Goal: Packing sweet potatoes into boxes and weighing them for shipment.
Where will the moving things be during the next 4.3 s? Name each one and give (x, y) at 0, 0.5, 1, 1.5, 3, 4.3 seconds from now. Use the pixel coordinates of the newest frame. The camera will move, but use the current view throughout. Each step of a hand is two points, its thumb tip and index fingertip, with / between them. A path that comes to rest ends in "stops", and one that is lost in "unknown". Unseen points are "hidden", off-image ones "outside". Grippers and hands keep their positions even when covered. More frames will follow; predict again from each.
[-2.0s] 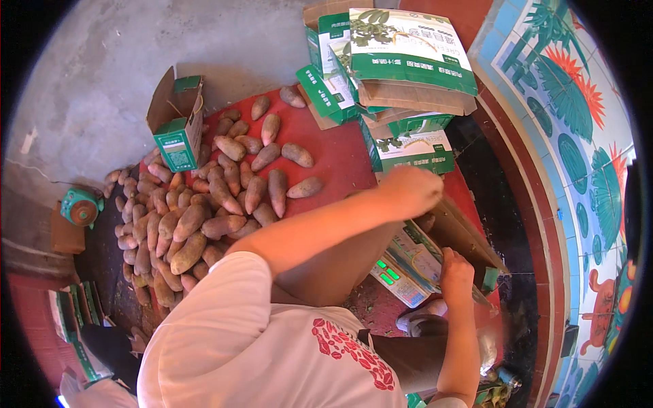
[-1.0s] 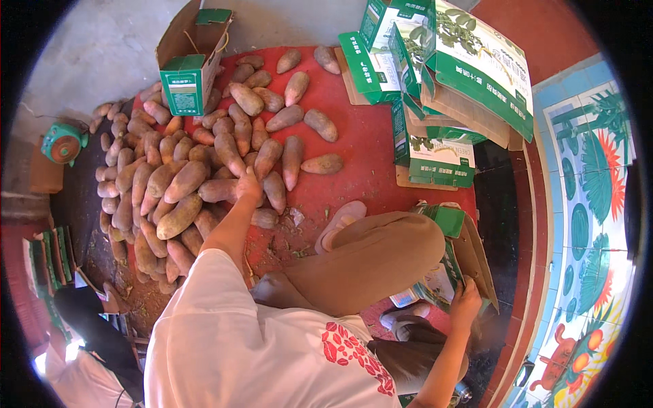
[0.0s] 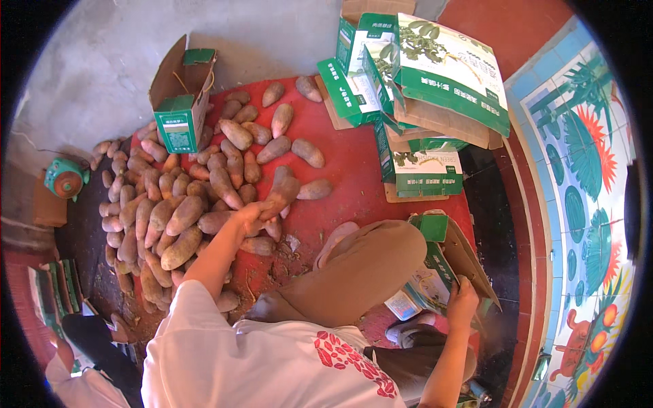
reddish-brown sweet potato: (281, 196) (488, 250) (460, 282) hidden hidden hidden
thick purplish sweet potato: (214, 221) (214, 221) (214, 221) (214, 221) (228, 224) (463, 273)
left hand: (276, 202)/(281, 204) (416, 205)/(420, 195) (442, 261)/(445, 248) (455, 269)/(459, 262) (221, 235)/(217, 223) (443, 272)/(453, 243)
right hand: (458, 283)/(461, 279) (443, 289)/(443, 281) (438, 294)/(438, 288) (449, 290)/(447, 283) (456, 291)/(459, 280) (438, 304)/(441, 299)

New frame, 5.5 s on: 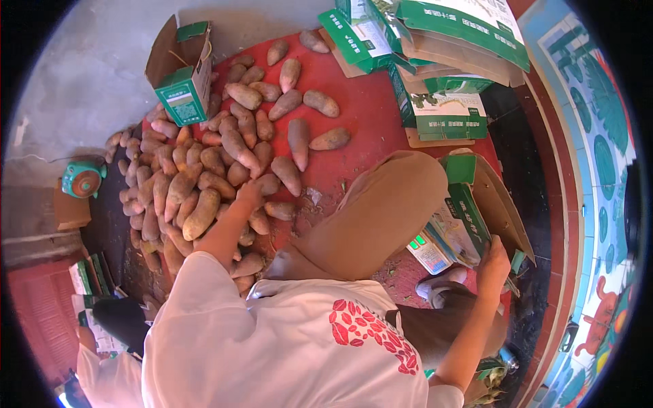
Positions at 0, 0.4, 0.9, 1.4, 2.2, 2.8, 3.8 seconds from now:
pinkish tapered sweet potato: (290, 74) (290, 74) (290, 74) (290, 74) (292, 72) (256, 194) hidden
left hand: (265, 190)/(264, 182) (277, 208)/(284, 190) (287, 170)/(283, 152) (278, 124)/(271, 109) (295, 93)/(278, 76) (238, 213)/(253, 201) (319, 62)/(325, 51)
right hand: (491, 246)/(493, 240) (495, 249)/(497, 244) (468, 239)/(476, 224) (377, 168)/(376, 166) (369, 162)/(382, 146) (369, 163)/(380, 149) (365, 164)/(377, 149)

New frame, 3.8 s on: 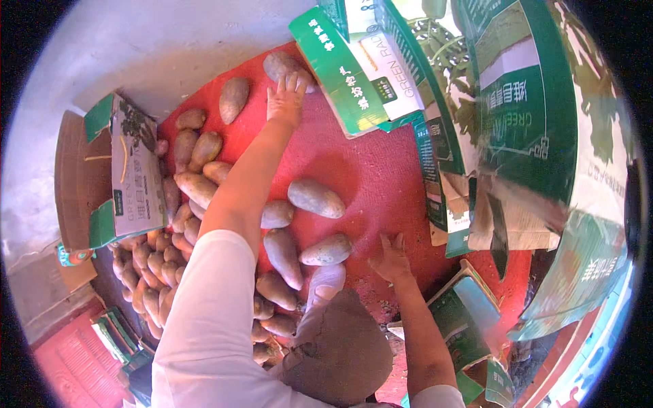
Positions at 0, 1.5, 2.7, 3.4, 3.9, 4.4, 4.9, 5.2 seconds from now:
greyish sweet potato: (289, 71) (242, 322) (247, 306) stops
yellowish-tan sweet potato: (196, 190) (196, 190) (213, 207) (258, 268) stops
oval brown sweet potato: (217, 171) (217, 171) (217, 171) (217, 171) (233, 179) (205, 223) (214, 328) (212, 302)
left hand: (297, 103)/(305, 81) (253, 321)/(237, 303) (214, 221)/(209, 198) (231, 331)/(238, 318) (227, 181)/(234, 159) (231, 259)/(230, 230) (204, 309)/(198, 286) (210, 186)/(196, 162)

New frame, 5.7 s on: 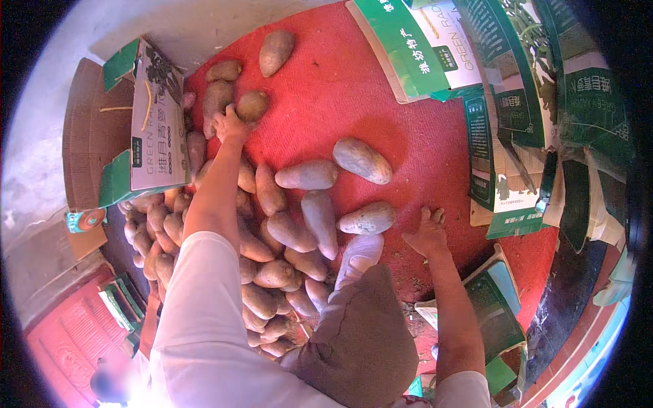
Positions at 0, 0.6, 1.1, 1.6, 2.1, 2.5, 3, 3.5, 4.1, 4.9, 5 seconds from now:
slender brown sweet potato: (250, 107) (259, 280) hidden hidden hidden hidden hidden hidden hidden hidden hidden
long purplish sweet potato: (216, 104) (216, 104) (216, 104) (236, 97) (240, 103) (267, 136) (276, 266) (272, 256) stops
plump pointed sweet potato: (276, 52) (276, 52) (276, 52) (276, 52) (276, 52) (276, 52) (276, 52) (276, 52) (290, 48) (329, 137) (327, 139)
left hand: (254, 126)/(231, 106) (239, 272)/(248, 255) (218, 219)/(212, 202) (236, 109)/(210, 96) (247, 125)/(219, 105) (255, 155)/(258, 118) (252, 278)/(276, 248) (286, 169)/(281, 145) (294, 67)/(265, 44) (317, 151)/(306, 122) (318, 147)/(308, 123)

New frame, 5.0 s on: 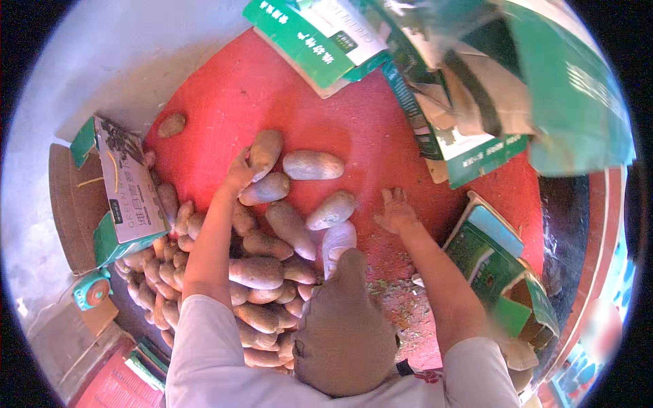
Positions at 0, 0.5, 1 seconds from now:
plump pointed sweet potato: (263, 154) (290, 266) outside
left hand: (270, 165)/(256, 147) (247, 219)/(252, 190) outside/(491, 355)
right hand: (378, 219)/(389, 192) (380, 266)/(384, 245) (515, 381)/(535, 346)

